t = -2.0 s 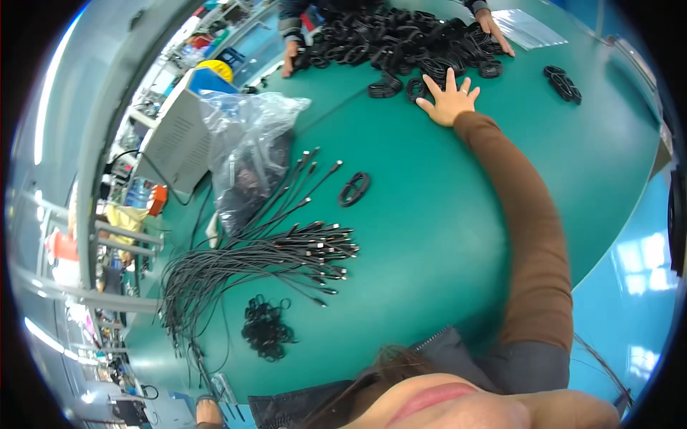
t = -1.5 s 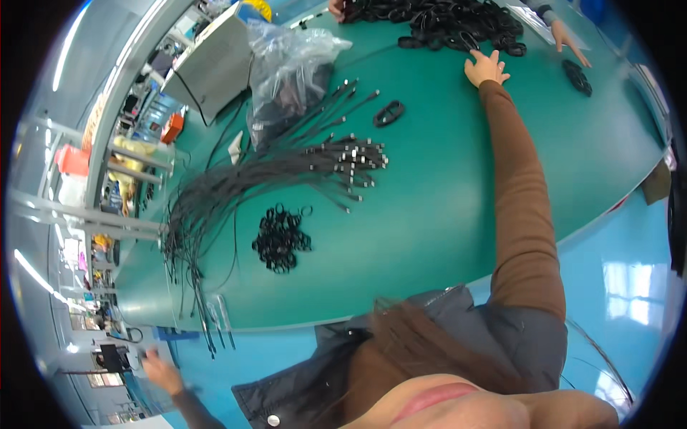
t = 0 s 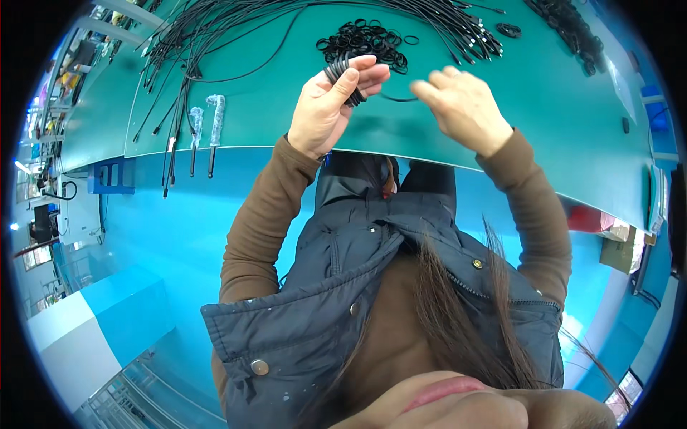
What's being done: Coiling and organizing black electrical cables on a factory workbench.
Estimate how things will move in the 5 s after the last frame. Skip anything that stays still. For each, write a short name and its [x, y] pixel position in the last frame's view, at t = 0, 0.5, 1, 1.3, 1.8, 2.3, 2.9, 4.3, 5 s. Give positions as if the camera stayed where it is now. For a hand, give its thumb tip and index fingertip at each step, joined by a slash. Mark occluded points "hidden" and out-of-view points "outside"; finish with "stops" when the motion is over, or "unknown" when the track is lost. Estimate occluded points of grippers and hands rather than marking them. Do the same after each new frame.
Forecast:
black cable: [345, 83] [384, 102] [314, 73] [373, 105] [308, 78] [360, 120] [318, 84] [386, 123] [390, 115]
left hand: [352, 64]/[374, 60] [392, 97]/[425, 102] [272, 40]/[310, 24] [354, 64]/[419, 66] [284, 48]/[321, 16] [372, 119]/[393, 95] [319, 67]/[339, 39] [398, 128]/[419, 111] [403, 127]/[418, 112]
right hand: [438, 96]/[416, 77] [422, 82]/[415, 76] [473, 173]/[472, 168] [397, 126]/[393, 107] [412, 166]/[414, 157] [431, 102]/[424, 96] [415, 168]/[417, 166] [414, 79]/[385, 85] [421, 83]/[368, 91]

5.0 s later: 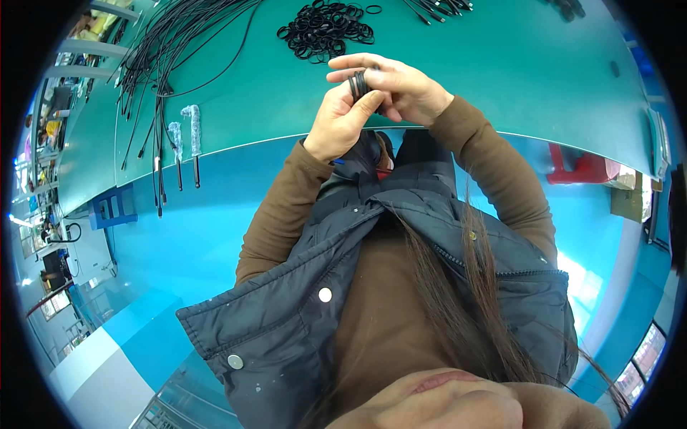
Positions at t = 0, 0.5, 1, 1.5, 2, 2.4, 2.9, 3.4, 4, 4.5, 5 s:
black cable: [362, 88] [368, 91] [368, 77] [368, 68] [375, 72] [374, 85] [363, 87] [308, 42] [327, 36] [361, 69] [340, 60]
black rubber band: [374, 10] [374, 10] [374, 10] [374, 10] [374, 10] [374, 10] [374, 10] [377, 17] [359, 65] [364, 68] [344, 66]
left hand: [379, 97]/[392, 80] [386, 105]/[406, 84] [385, 94]/[398, 88] [374, 84]/[381, 65] [378, 93]/[389, 86] [378, 114]/[389, 109] [373, 124]/[380, 115] [338, 67]/[342, 60] [337, 51]/[348, 53] [369, 89]/[372, 89] [356, 81]/[362, 80]
right hand: [384, 47]/[336, 69] [414, 36]/[352, 50] [356, 83]/[342, 80] [355, 65]/[352, 65] [359, 65]/[356, 62] [354, 95]/[351, 86] [343, 100]/[344, 94] [377, 14]/[380, 12] [393, 57]/[383, 61] [401, 62]/[373, 36] [403, 57]/[383, 60]

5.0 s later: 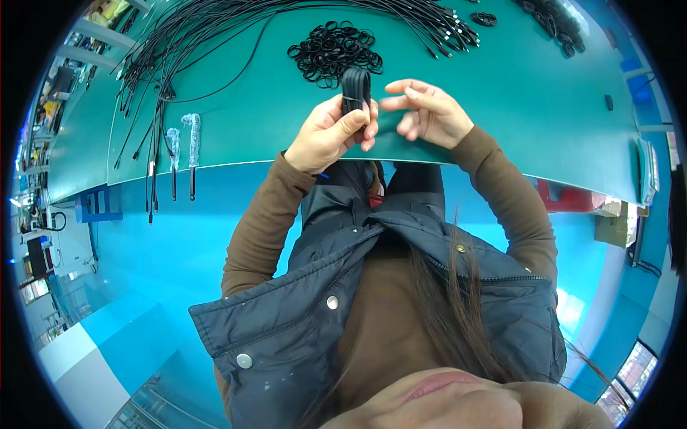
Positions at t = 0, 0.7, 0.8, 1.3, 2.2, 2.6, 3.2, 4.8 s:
black cable: [355, 97] [385, 105] [385, 106] [388, 104] [553, 69] [562, 74] stops
bundle of long black cables: [252, 9] [252, 9] [252, 9] [252, 9] [252, 9] [252, 9] outside [252, 1]
black rubber band: [354, 99] [384, 107] [385, 107] [386, 102] hidden hidden hidden hidden
left hand: [364, 114]/[368, 113] [372, 114]/[376, 114] [375, 117]/[376, 117] [382, 124]/[382, 116] [297, 105]/[298, 94] [261, 107]/[262, 99] [241, 96]/[234, 81] [163, 84]/[174, 82]
right hand: [410, 93]/[389, 93] [384, 91]/[370, 85] [383, 94]/[372, 88] [391, 92]/[378, 82] [548, 72]/[559, 78] [528, 45]/[538, 37] outside unknown

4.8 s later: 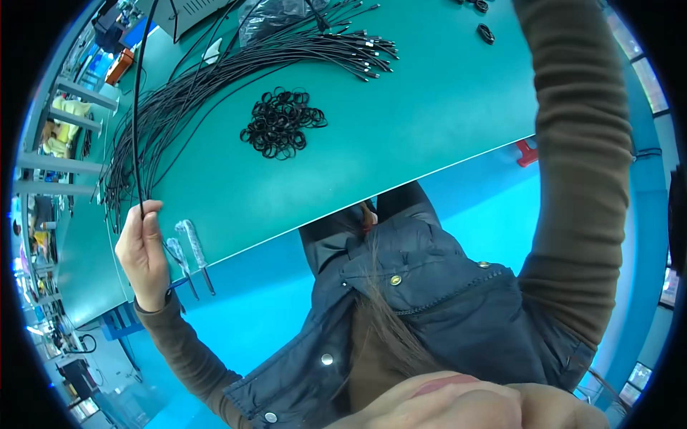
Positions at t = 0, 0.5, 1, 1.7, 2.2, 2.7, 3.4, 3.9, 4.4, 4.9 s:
black cable: [137, 107] [416, 114] [387, 129] [335, 192] [279, 180] [336, 210] [329, 186] [255, 173] [315, 183] [298, 176]
left hand: [148, 221]/[156, 215] [308, 234]/[327, 243] [356, 206]/[392, 227] [321, 191]/[365, 174] [235, 161]/[256, 117] [342, 214]/[380, 198] [325, 181]/[336, 135] [234, 166]/[246, 117] [319, 187]/[337, 153] [286, 173]/[307, 135]

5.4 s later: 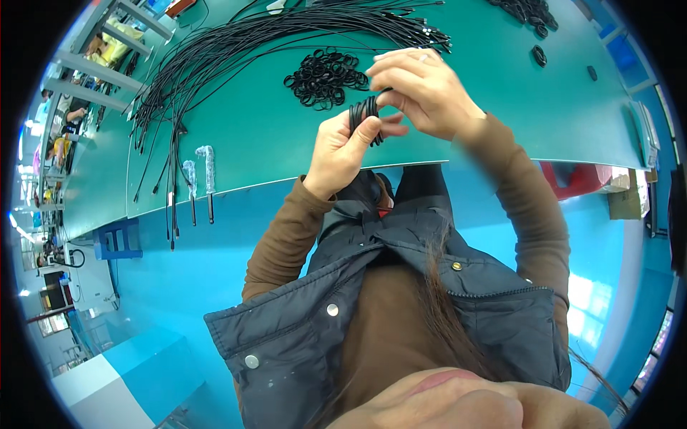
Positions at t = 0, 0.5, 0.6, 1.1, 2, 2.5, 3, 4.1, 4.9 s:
black cable: [365, 118] [371, 116] [366, 115] [378, 108] [358, 154] [324, 105] [321, 91] [362, 127] [373, 113]
black rubber band: hidden hidden hidden hidden hidden [362, 100] [354, 117] [355, 133] [369, 119]
left hand: [375, 118]/[386, 107] [382, 136]/[390, 130] [382, 140]/[390, 129] [376, 133]/[379, 113] [356, 166]/[363, 170] [332, 116]/[341, 122] [330, 93]/[337, 100] [355, 139]/[359, 148] [367, 123]/[376, 131]
right hand: [384, 98]/[378, 85] [353, 128]/[345, 128] [351, 128]/[345, 130] [357, 107]/[349, 112] [340, 156]/[328, 152] [364, 97]/[367, 96] [360, 123]/[353, 118] [373, 132]/[343, 105] [364, 107]/[351, 100]

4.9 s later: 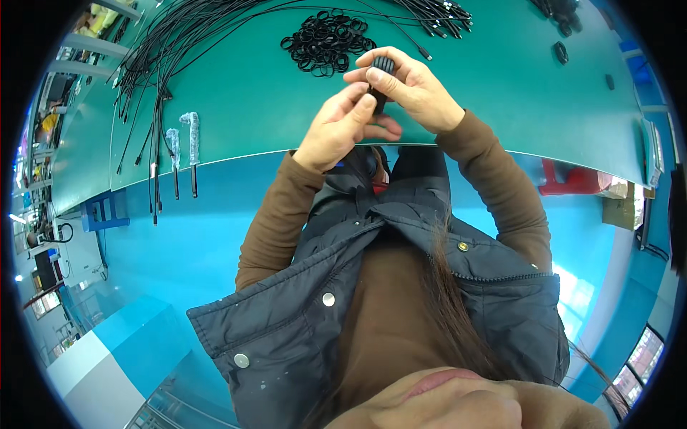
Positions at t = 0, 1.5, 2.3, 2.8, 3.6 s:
black cable: [379, 83] [401, 87] [568, 52] stops
bundle of long black cables: [215, 13] [215, 13] [215, 13] outside outside
left hand: [376, 96]/[384, 105] [408, 107]/[400, 86] [189, 58]/[185, 55] [166, 83]/[161, 80] [160, 48]/[157, 49]
right hand: [374, 78]/[359, 67] [410, 77]/[409, 64] [496, 18]/[498, 13] [392, 15]/outside outside

